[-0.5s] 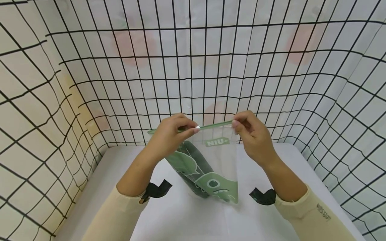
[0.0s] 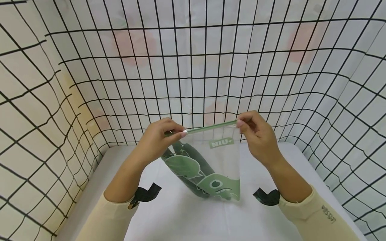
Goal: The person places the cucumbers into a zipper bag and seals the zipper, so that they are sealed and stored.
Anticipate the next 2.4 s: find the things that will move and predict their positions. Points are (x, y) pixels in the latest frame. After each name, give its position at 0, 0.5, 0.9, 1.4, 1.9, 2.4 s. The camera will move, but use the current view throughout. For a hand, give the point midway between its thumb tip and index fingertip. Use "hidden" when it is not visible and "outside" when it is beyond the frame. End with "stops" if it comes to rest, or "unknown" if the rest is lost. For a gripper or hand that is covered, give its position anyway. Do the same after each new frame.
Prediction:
left hand: (188, 134) (174, 138) (163, 140) (161, 140) (166, 135) unknown
right hand: (240, 122) (245, 121) (249, 120) (251, 121) (248, 116) unknown

